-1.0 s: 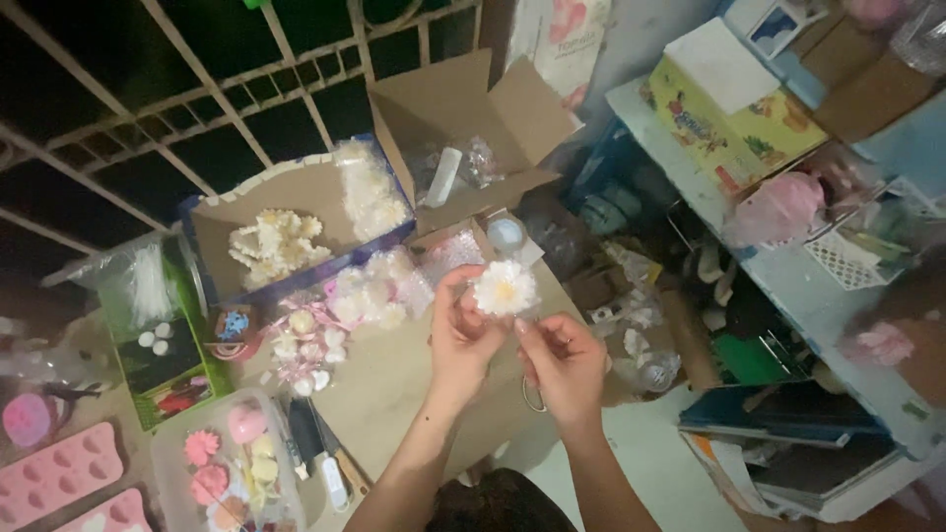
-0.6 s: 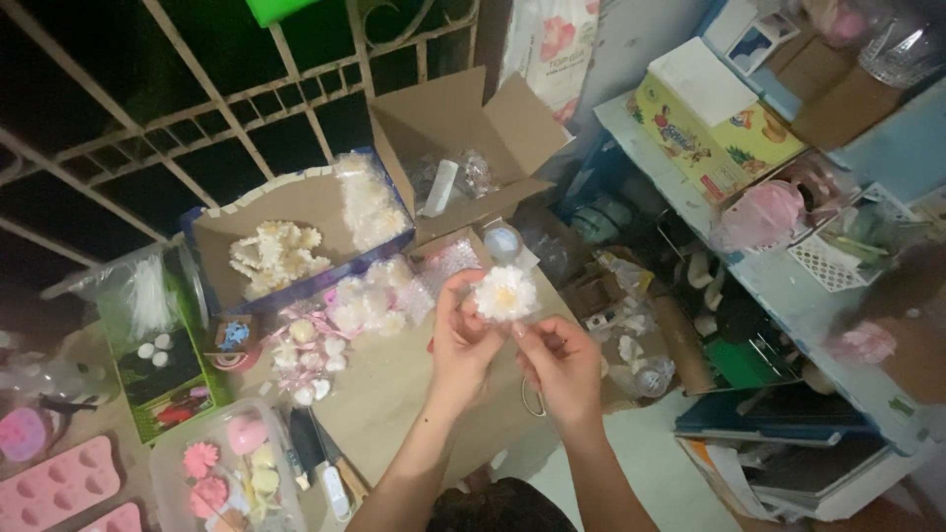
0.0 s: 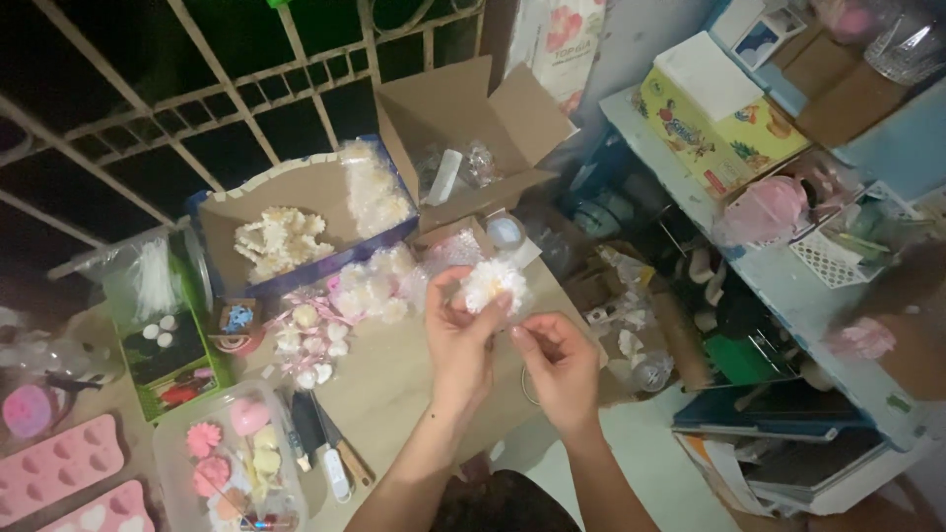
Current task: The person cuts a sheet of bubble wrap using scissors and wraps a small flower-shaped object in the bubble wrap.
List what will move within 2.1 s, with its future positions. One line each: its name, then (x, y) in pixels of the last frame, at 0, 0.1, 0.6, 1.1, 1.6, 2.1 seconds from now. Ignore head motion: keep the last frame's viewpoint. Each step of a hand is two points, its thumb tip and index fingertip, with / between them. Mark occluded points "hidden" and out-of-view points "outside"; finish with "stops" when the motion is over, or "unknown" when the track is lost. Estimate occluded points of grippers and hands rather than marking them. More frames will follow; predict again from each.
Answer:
white flower in clear wrap: (497, 288) (499, 295) (519, 340) (536, 399) (484, 378) (410, 339)
left hand: (505, 302)/(471, 271) (502, 305)/(472, 276) (503, 331)/(501, 308) (526, 392)/(538, 380) (491, 384)/(474, 365) (420, 347)/(401, 336)
right hand: (519, 331)/(521, 331) (519, 334)/(520, 329) (534, 361)/(547, 354) (553, 414)/(574, 411) (501, 380)/(501, 379) (450, 348)/(453, 349)

